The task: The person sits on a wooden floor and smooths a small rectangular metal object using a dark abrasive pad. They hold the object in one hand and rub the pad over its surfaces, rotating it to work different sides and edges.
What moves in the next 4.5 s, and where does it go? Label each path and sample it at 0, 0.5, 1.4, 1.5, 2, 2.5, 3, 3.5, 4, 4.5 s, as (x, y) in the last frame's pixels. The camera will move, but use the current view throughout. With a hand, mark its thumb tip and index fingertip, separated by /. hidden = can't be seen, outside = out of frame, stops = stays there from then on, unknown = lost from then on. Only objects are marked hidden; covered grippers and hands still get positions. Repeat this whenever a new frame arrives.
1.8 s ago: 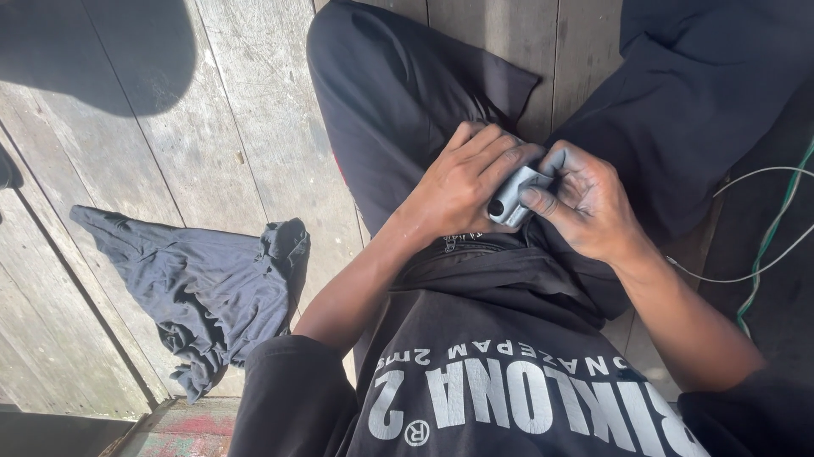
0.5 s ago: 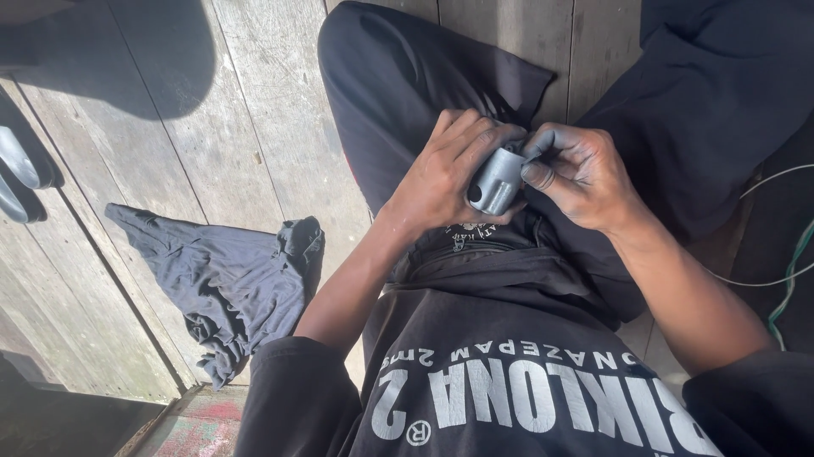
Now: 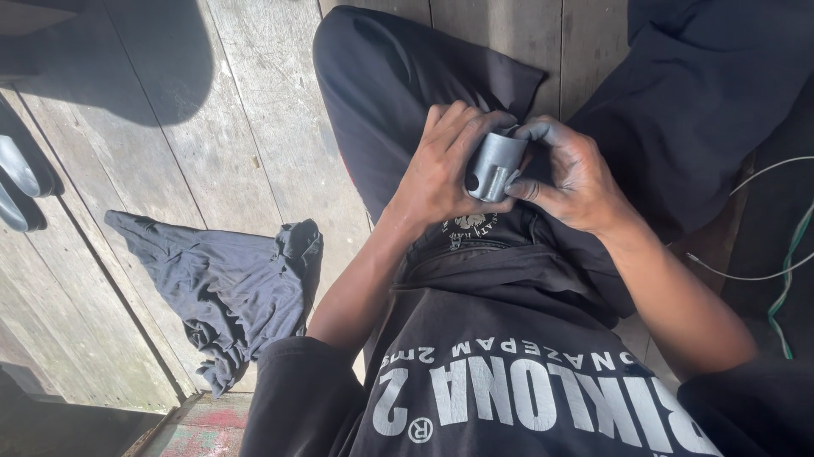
gray rectangular metal housing: (496, 166) (487, 160) (494, 161) (492, 158) (500, 150) (504, 148) (500, 151) (504, 159) (495, 160) (495, 156)
small dark abrasive pad: (511, 185) (510, 119) (503, 164) (504, 158) (515, 141) (526, 114) (516, 109) (519, 184) (509, 147) (505, 196)
left hand: (524, 195)/(512, 120) (530, 192)/(498, 118) (533, 188)/(500, 120) (534, 185)/(499, 117) (537, 175)/(500, 109) (540, 169)/(502, 107) (539, 173)/(498, 114) (540, 185)/(505, 117) (531, 175)/(495, 120) (533, 184)/(496, 118)
right hand: (504, 177)/(514, 154) (511, 123)/(507, 150) (500, 153)/(506, 141) (499, 145)/(505, 138) (509, 132)/(509, 134) (518, 113)/(514, 133) (510, 107)/(511, 142) (504, 188)/(508, 140) (493, 145)/(497, 144) (490, 199)/(496, 132)

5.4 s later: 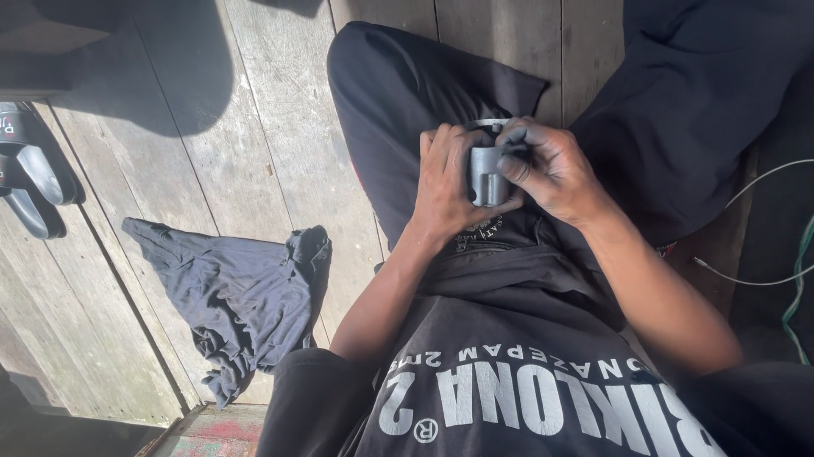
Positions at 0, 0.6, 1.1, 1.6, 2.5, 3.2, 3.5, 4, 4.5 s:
gray rectangular metal housing: (490, 170) (484, 162) (485, 163) (483, 158) (475, 156) (466, 144) (468, 153) (449, 152) (488, 161)
small dark abrasive pad: (506, 159) (503, 123) (497, 152) (495, 169) (492, 132) (482, 113) (486, 145) (462, 130) (501, 160)
left hand: (524, 185)/(487, 139) (522, 181)/(484, 134) (521, 183)/(485, 133) (516, 176)/(479, 131) (510, 175)/(470, 128) (503, 166)/(459, 127) (497, 175)/(461, 129) (486, 177)/(444, 128) (516, 181)/(484, 134)
right hand: (491, 154)/(498, 160) (495, 129)/(496, 152) (487, 148)/(496, 152) (479, 165)/(488, 145) (480, 135)/(482, 135) (476, 111)/(489, 141) (472, 139)/(479, 141) (453, 120)/(464, 137) (486, 159)/(505, 156)

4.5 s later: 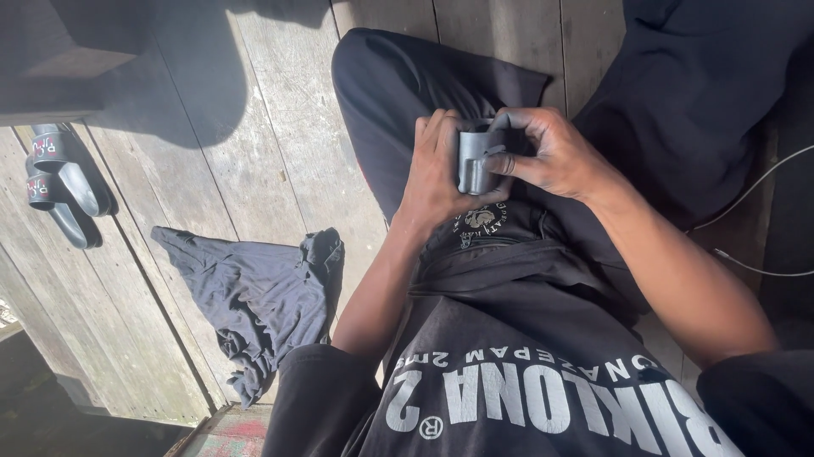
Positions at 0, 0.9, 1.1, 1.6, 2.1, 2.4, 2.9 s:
gray rectangular metal housing: (480, 160) (486, 154) (498, 156) (472, 159) (478, 178) stops
small dark abrasive pad: (492, 159) (493, 92) (554, 76) (559, 145) (539, 170) (533, 162) (515, 148)
left hand: (508, 179)/(474, 134) (523, 179)/(481, 133) (536, 167)/(481, 135) (491, 195)/(433, 166) (490, 227)/(444, 209) (482, 224)/(450, 223) (502, 229)/(452, 224)
right hand: (477, 158)/(496, 155) (490, 95)/(495, 133) (546, 74)/(525, 98) (561, 130)/(555, 122) (540, 161)/(530, 153) (536, 173)/(523, 147) (514, 151)/(521, 150)

